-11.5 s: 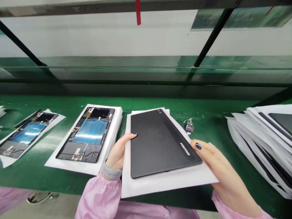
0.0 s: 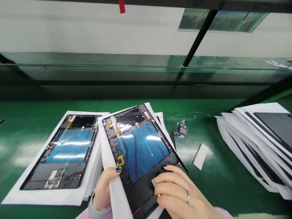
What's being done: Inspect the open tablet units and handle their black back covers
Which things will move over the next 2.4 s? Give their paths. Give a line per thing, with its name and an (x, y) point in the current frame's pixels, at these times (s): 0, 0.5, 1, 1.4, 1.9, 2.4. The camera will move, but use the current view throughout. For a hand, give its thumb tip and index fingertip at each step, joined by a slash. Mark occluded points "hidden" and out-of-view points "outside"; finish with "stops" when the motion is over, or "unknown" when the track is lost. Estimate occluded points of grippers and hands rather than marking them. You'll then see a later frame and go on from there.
tablet housing with black back and blue inner film: (141, 155) (142, 156) (141, 158) (140, 161) (150, 164) (145, 164)
white protective foam sheet: (138, 157) (141, 159) (141, 159) (141, 161) (151, 163) (146, 164)
left hand: (122, 165)/(119, 173) (112, 171)/(106, 171) unknown
right hand: (165, 195)/(159, 206) (186, 164)/(175, 162) (179, 175)/(173, 178) (179, 180)/(170, 160) (174, 168)/(166, 158) (172, 166)/(164, 159)

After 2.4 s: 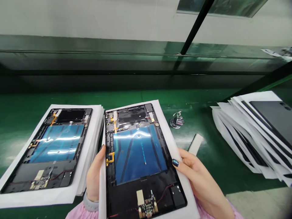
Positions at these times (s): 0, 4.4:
tablet housing with black back and blue inner film: (139, 158) (155, 167)
white protective foam sheet: (141, 158) (157, 165)
left hand: (110, 150)/(121, 142) (122, 168)/(128, 150)
right hand: (168, 159)/(160, 152) (178, 165)/(171, 153)

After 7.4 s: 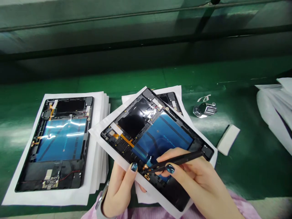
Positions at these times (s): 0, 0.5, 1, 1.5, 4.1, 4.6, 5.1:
tablet housing with black back and blue inner film: (157, 144) (157, 143) (158, 143) (157, 143) (183, 180) (183, 183) (171, 165)
white protective foam sheet: (154, 147) (154, 146) (154, 146) (154, 146) (171, 182) (171, 182) (172, 163)
left hand: (133, 161)/(138, 161) (133, 161)/(137, 161) (133, 161)/(136, 159) (134, 161)/(137, 160) (128, 196)/(137, 182) (123, 200)/(135, 168) (127, 171)/(134, 153)

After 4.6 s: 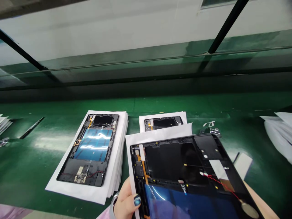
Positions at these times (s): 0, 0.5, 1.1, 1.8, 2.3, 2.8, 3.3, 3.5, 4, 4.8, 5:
tablet housing with black back and blue inner film: (192, 204) (179, 182) (175, 177) (173, 167) stops
white protective foam sheet: (180, 201) (180, 180) (176, 176) (173, 167) stops
left hand: (139, 195)/(146, 177) (143, 171)/(147, 162) (147, 160)/(142, 148) (150, 155)/(139, 144) (164, 149)/(172, 141) (178, 141)/(187, 141) (179, 142)/(187, 142) (176, 146)/(187, 140) (173, 149)/(181, 141) (168, 150)/(180, 141) (174, 143)/(181, 143)

